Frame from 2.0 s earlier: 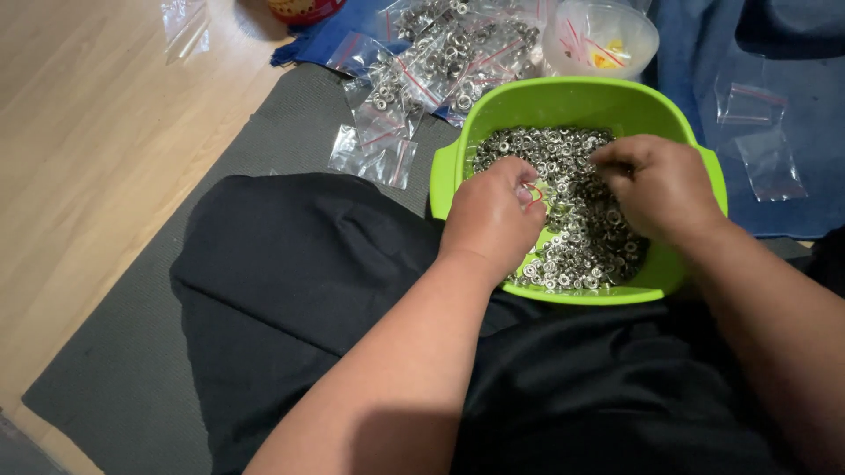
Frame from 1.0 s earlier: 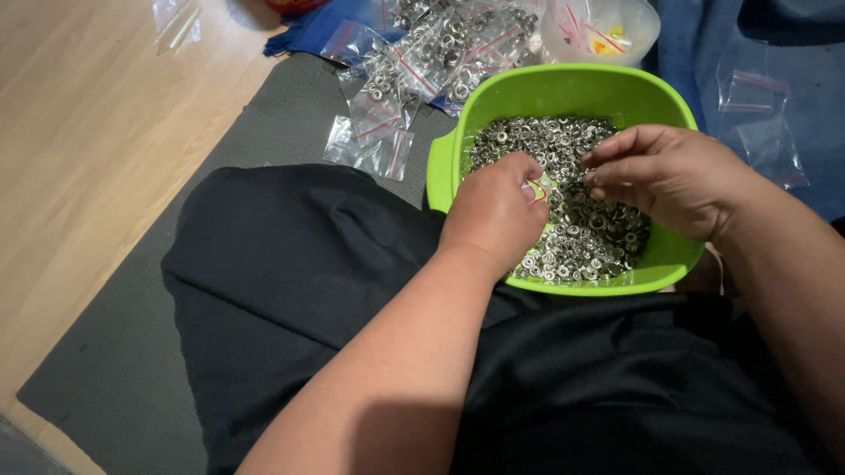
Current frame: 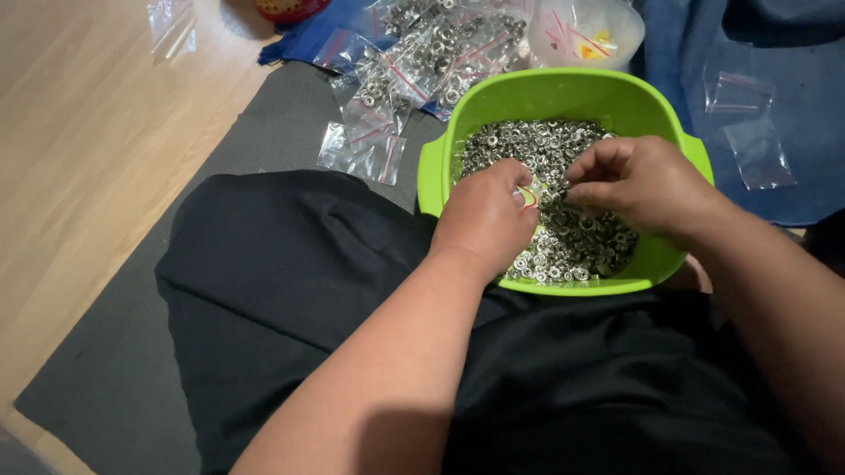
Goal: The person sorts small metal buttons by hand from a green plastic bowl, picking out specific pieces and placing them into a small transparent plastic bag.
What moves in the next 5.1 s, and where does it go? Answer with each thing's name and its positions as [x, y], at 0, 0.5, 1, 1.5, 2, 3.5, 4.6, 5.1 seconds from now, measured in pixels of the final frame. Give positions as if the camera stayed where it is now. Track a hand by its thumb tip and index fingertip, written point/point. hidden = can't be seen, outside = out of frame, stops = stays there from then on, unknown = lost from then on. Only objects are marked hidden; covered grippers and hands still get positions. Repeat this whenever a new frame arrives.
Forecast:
right hand: [579, 199]/[573, 188] [578, 189]/[579, 160] [585, 192]/[588, 163] [591, 186]/[595, 166] [534, 200]/[530, 187] [584, 160]/[575, 154] [579, 177]/[575, 165] [605, 257]/[601, 255]

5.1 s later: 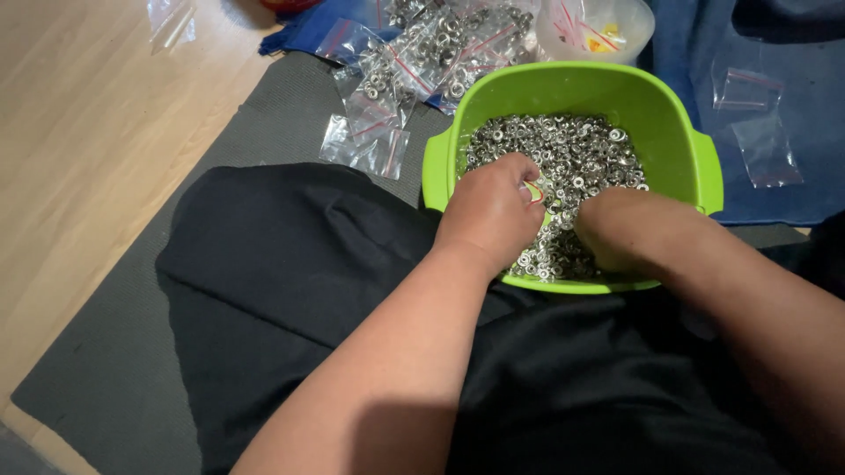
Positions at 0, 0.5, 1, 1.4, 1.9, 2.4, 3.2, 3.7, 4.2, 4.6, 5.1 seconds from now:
small clear zip bag with red seal: [532, 193] [527, 194] [527, 194] [512, 153] stops
left hand: [534, 210]/[533, 182] [524, 213]/[525, 186] [521, 209]/[527, 183] [517, 166]/[510, 144] [514, 173]/[508, 147] [515, 174]/[506, 146] [518, 175]/[513, 151] stops
right hand: [608, 254]/[604, 251] [591, 202]/[585, 201] [537, 184]/[526, 180] [517, 205]/[494, 174] [599, 163]/[588, 144] [616, 152]/[601, 142] [570, 194]/[553, 180] [557, 203]/[547, 193] [533, 230]/[529, 221] [527, 219]/[527, 208] [509, 213]/[512, 217]

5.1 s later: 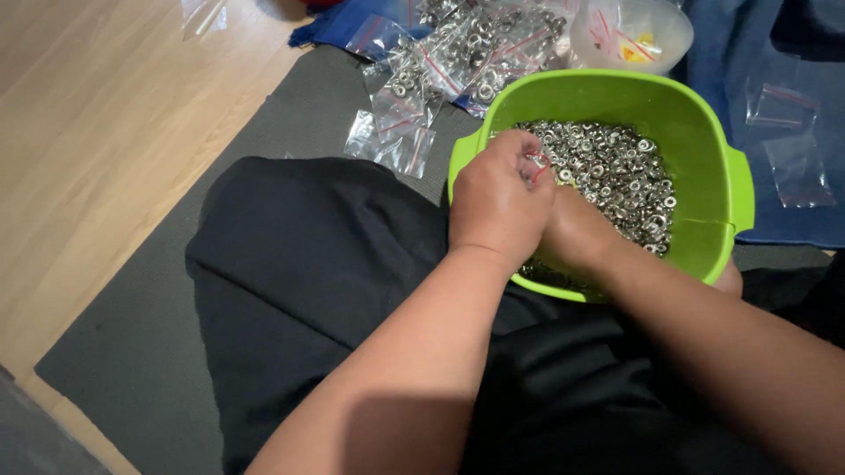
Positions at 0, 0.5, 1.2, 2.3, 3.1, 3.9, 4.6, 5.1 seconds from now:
small clear zip bag with red seal: [537, 164] [550, 172] [557, 184] [528, 159] [546, 174] [550, 182] stops
left hand: [544, 178]/[536, 156] [553, 188]/[550, 163] [555, 199]/[555, 172] [534, 170]/[523, 144] [546, 190]/[545, 162] [550, 198]/[550, 169] stops
right hand: [528, 217]/[531, 221] [580, 177]/[571, 188] [605, 164]/[598, 149] [635, 206]/[610, 196] [620, 203]/[603, 190] [634, 170]/[619, 151] [627, 208]/[616, 200] [631, 224]/[620, 221]

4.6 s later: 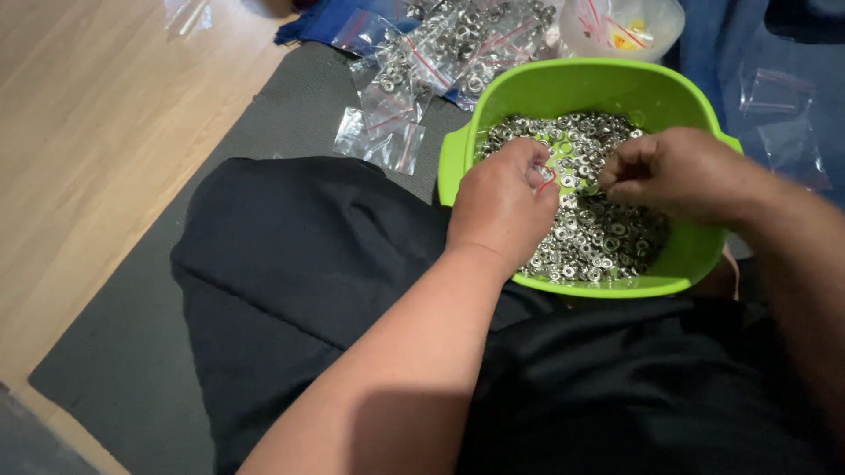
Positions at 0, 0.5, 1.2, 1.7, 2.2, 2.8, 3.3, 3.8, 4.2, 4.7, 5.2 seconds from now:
small clear zip bag with red seal: [544, 177] [544, 178] [544, 177] [545, 180] [548, 192] [545, 192] [548, 198] [561, 199] [557, 197] [550, 194] [549, 200]
left hand: [543, 192]/[543, 161] [544, 194]/[543, 165] [542, 194]/[544, 165] [546, 195]/[546, 170] [549, 206]/[548, 182] [551, 210]/[544, 184] [550, 216]/[545, 189] [563, 214]/[567, 192] [559, 213]/[560, 195] [548, 212]/[550, 190] [543, 217]/[546, 196]
right hand: [622, 201]/[611, 193] [626, 217]/[615, 215] [606, 212]/[586, 202] [595, 242]/[588, 231] [598, 202]/[601, 213] [583, 260]/[581, 258] [575, 259]/[576, 259] [582, 203]/[589, 209] [576, 197]/[572, 203] [573, 193]/[573, 197] [591, 211]/[569, 214]

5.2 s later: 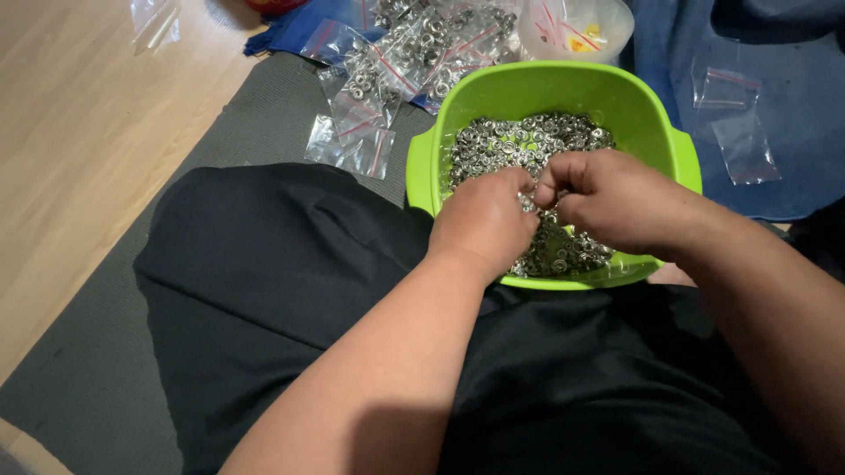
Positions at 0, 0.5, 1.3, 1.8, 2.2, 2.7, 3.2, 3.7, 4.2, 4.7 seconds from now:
right hand: [569, 211]/[547, 214] [528, 211]/[518, 202] [534, 266]/[535, 242] [566, 230]/[554, 208] [568, 210]/[562, 192] [560, 224]/[560, 212] [539, 255]/[543, 246] [569, 213]/[557, 203] [587, 214]/[574, 212] [588, 214]/[578, 218]

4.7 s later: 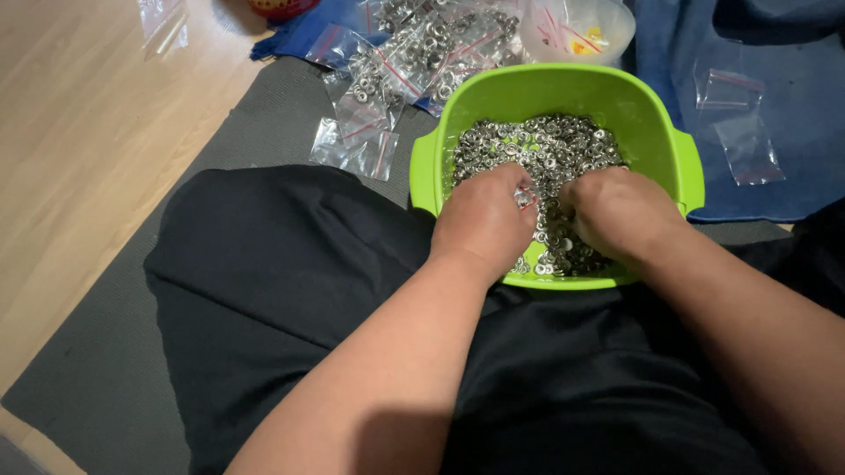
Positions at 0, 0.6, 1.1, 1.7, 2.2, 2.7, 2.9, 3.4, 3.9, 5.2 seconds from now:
small clear zip bag with red seal: [526, 197] [525, 195] [524, 194] [524, 187] [524, 190] [527, 193] [531, 200] [528, 194] [521, 188] [518, 181]
left hand: [528, 211]/[523, 188] [523, 210]/[522, 191] [525, 210]/[524, 189] [525, 204]/[524, 181] [528, 206]/[524, 184] [532, 209]/[523, 187] [527, 214]/[525, 195] [525, 211]/[521, 184] [530, 197]/[517, 182] [523, 194]/[520, 170]
right hand: [587, 213]/[577, 217] [578, 252]/[543, 221] [600, 182]/[585, 169] [583, 213]/[577, 205] [561, 201]/[557, 191] [556, 190]/[554, 183] [535, 185]/[535, 179] [584, 170]/[579, 152] [554, 216]/[539, 211] [582, 202]/[566, 190]

